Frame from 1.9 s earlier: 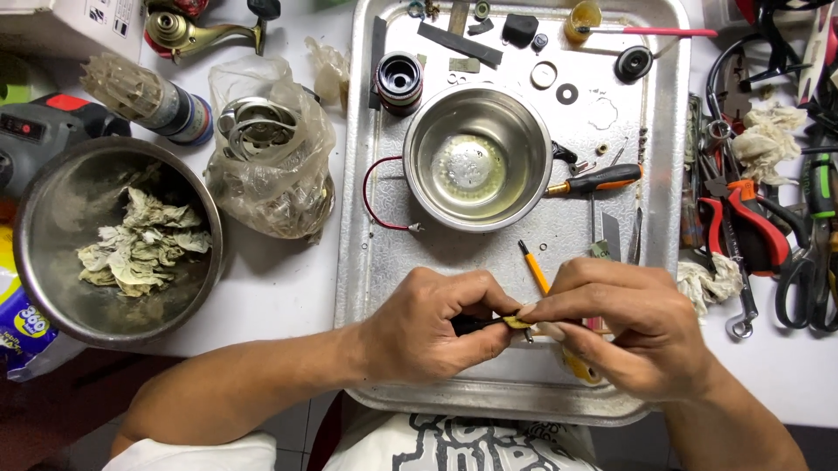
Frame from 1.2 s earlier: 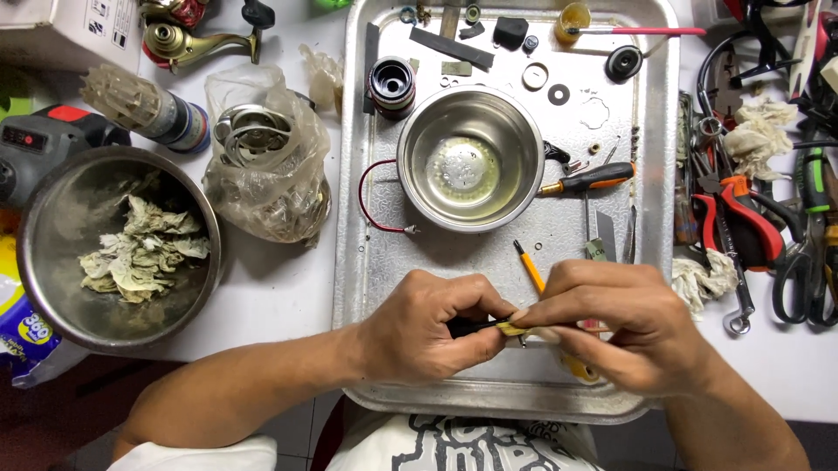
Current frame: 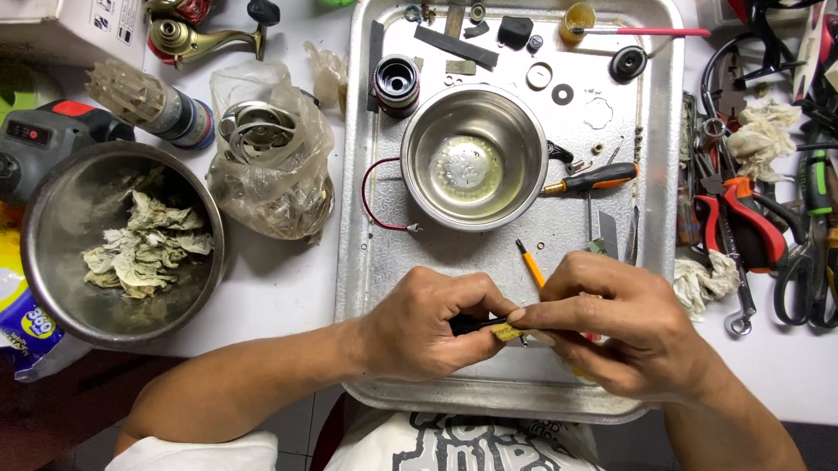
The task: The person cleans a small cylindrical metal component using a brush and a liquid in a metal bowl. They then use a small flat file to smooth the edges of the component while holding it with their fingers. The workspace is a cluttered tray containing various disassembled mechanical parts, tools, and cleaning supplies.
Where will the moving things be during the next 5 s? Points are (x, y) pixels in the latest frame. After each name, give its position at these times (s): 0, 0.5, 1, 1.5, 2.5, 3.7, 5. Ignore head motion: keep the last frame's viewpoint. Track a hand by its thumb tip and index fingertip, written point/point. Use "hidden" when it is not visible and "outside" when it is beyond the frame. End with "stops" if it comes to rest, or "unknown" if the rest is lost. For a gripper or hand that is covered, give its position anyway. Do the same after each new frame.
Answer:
small yellow sandpaper piece: (507, 332) (538, 313) (514, 313) (505, 326) (508, 338) (506, 343) (505, 346)
right hand: (541, 335)/(515, 316) (571, 316)/(551, 299) (539, 315)/(529, 302) (540, 334)/(514, 319) (552, 340)/(511, 328) (547, 346)/(508, 331) (542, 349)/(503, 337)

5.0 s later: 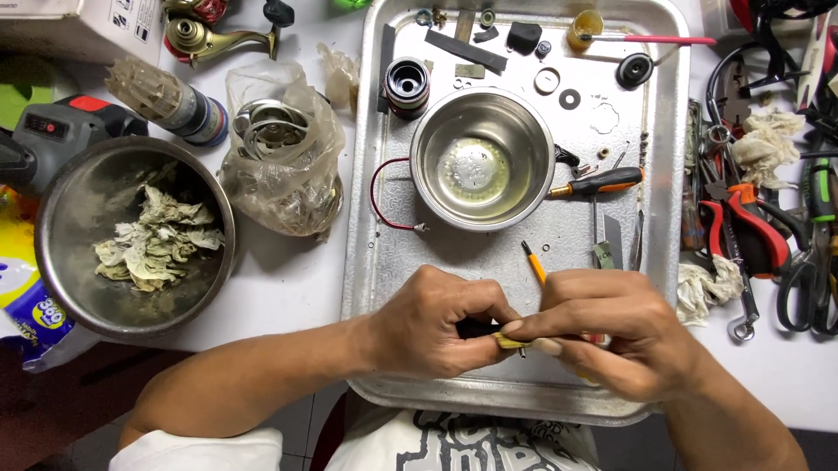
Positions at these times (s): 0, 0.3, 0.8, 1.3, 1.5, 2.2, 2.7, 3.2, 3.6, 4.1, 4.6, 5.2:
small yellow sandpaper piece: (511, 341) (535, 310) (531, 309) (518, 316) (511, 318) (511, 333) (534, 320) (507, 324) (513, 328) (512, 330) (537, 325) (511, 328)
right hand: (547, 345)/(509, 333) (564, 308)/(532, 300) (560, 306)/(531, 299) (552, 317)/(523, 309) (546, 323)/(516, 312) (541, 331)/(512, 325) (563, 315)/(539, 296) (539, 330)/(521, 316) (546, 331)/(527, 321) (544, 331)/(524, 323) (561, 324)/(542, 318) (543, 329)/(527, 320)

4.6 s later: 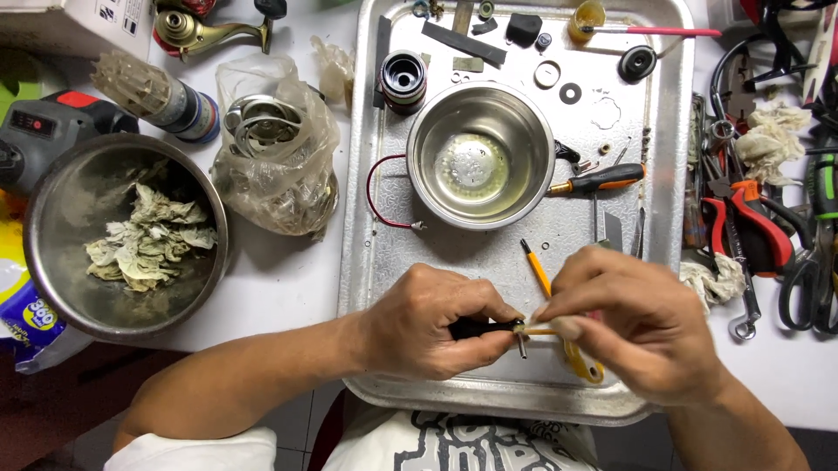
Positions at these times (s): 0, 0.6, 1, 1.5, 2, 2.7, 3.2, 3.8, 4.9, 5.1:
small yellow sandpaper piece: (538, 327) (512, 330) (514, 332) (514, 336) (504, 342) (537, 305) (512, 331) (523, 332) (535, 317) (567, 317)
right hand: (563, 327)/(543, 320) (545, 332)/(528, 323) (535, 333)/(531, 330) (536, 334)/(542, 343) (528, 343)/(530, 351) (561, 310)/(558, 307) (537, 334)/(514, 329) (547, 335)/(528, 336) (549, 322)/(531, 311) (564, 315)/(555, 293)

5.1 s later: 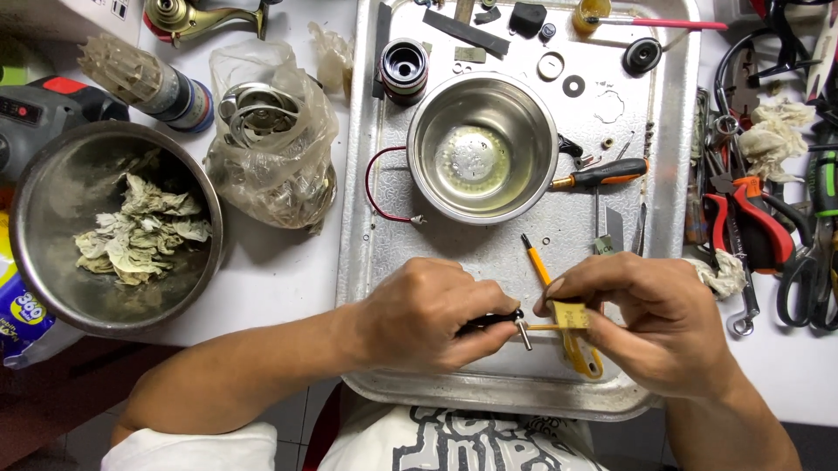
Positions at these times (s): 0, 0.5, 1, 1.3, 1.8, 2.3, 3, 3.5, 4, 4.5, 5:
black reel handle with metal pin: (491, 319) (480, 304) (478, 279) (479, 280) (481, 289) (480, 297) (481, 306) (482, 309) (476, 288) (484, 302) (486, 309)
small yellow sandpaper piece: (570, 314) (535, 293) (509, 276) stops
small gray sandpaper piece: (615, 228) (615, 228) (615, 228) (615, 228) (615, 228) (591, 243) (644, 228) (506, 275) (536, 228) (547, 271) (541, 294)
worn green sandpaper strip: (604, 246) (604, 246) (604, 246) (604, 246) (605, 274) (588, 275) (576, 270) stops
left hand: (518, 329)/(513, 313) (509, 317)/(506, 306) (505, 290)/(498, 283) (508, 292)/(501, 281) (505, 301)/(501, 290) (508, 310)/(504, 295) (508, 324)/(504, 309) (506, 326)/(511, 299) (494, 308)/(502, 278) (508, 321)/(513, 297) (510, 326)/(511, 298)
right hand: (568, 312)/(559, 290) (525, 303)/(510, 266) (623, 232)/(650, 231) (620, 231)/(652, 235) (606, 245)/(628, 248) (601, 253)/(621, 255) (638, 250)/(671, 211) (578, 312)/(573, 288) (566, 295)/(569, 264) (560, 301)/(557, 282) (545, 319)/(547, 290)

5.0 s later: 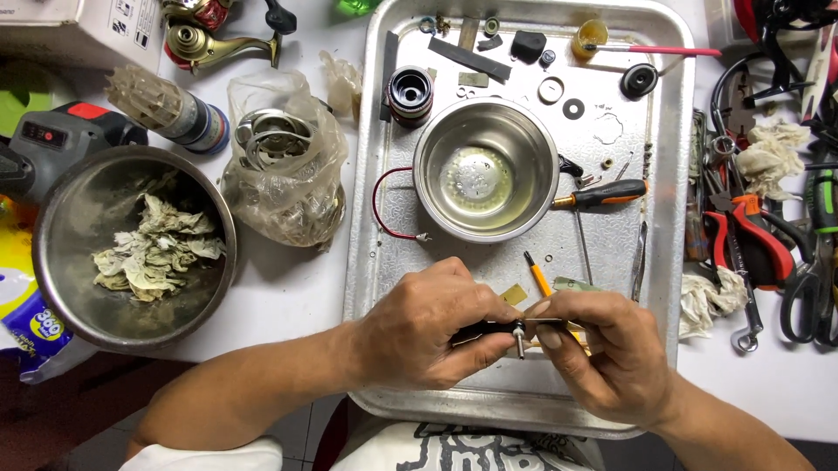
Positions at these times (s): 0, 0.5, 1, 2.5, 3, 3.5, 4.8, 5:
black reel handle with metal pin: (491, 328) (494, 329) (506, 329) (515, 345) stops
small gray sandpaper piece: (543, 321) (533, 333) (528, 347) (526, 364) (520, 359) (523, 364) (517, 365) (513, 361)
left hand: (515, 345)/(516, 318) (515, 339)/(517, 317) (517, 341)/(521, 318) (515, 351)/(520, 329) (515, 351)/(518, 331) (514, 353)/(517, 333) stops
right hand: (549, 337)/(551, 309) (541, 349)/(539, 323) (548, 357)/(548, 332) (545, 352)/(532, 323) (540, 344)/(527, 326) (543, 355)/(528, 324) (535, 351)/(523, 327) (531, 344)/(522, 331)

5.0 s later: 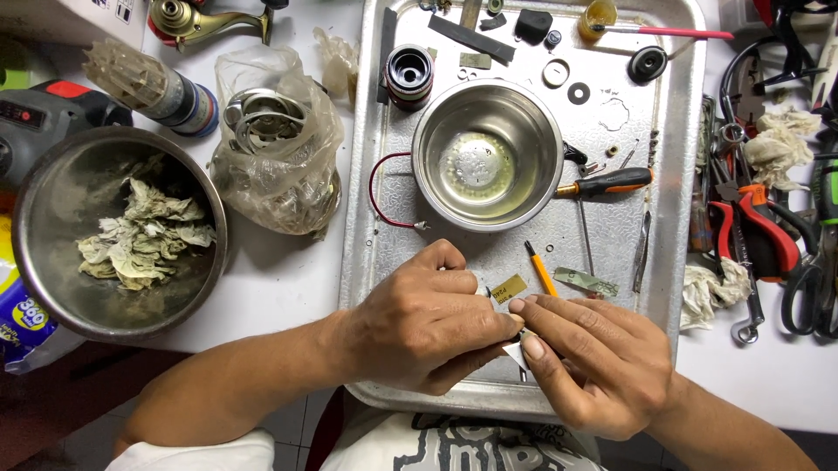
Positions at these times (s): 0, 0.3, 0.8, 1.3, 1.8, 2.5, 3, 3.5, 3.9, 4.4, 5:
black reel handle with metal pin: (515, 339) (516, 341) (515, 340) (514, 339) (516, 341) (514, 339) (514, 337) (491, 312) (488, 309) (488, 311) (499, 321)
small gray sandpaper piece: (516, 353) (525, 366) (524, 360) (522, 359) (527, 364) (520, 353) (517, 353) (553, 318) (539, 315) (537, 315) (534, 330)
left hand: (514, 343)/(513, 326) (518, 349)/(518, 330) (515, 346)/(515, 326) (513, 344)/(515, 325) (513, 348)/(517, 328) (510, 342)/(515, 324) (513, 339)/(513, 327) (513, 331)/(515, 305) (511, 321)/(510, 301) (511, 326)/(513, 303) (514, 329)/(518, 308)
right hand: (533, 336)/(524, 322) (545, 350)/(529, 321) (542, 343)/(527, 319) (539, 344)/(524, 319) (546, 353)/(533, 324) (538, 344)/(527, 317) (535, 341)/(523, 320) (567, 328)/(570, 310) (553, 323)/(562, 306) (554, 325)/(557, 306) (553, 342)/(542, 313)

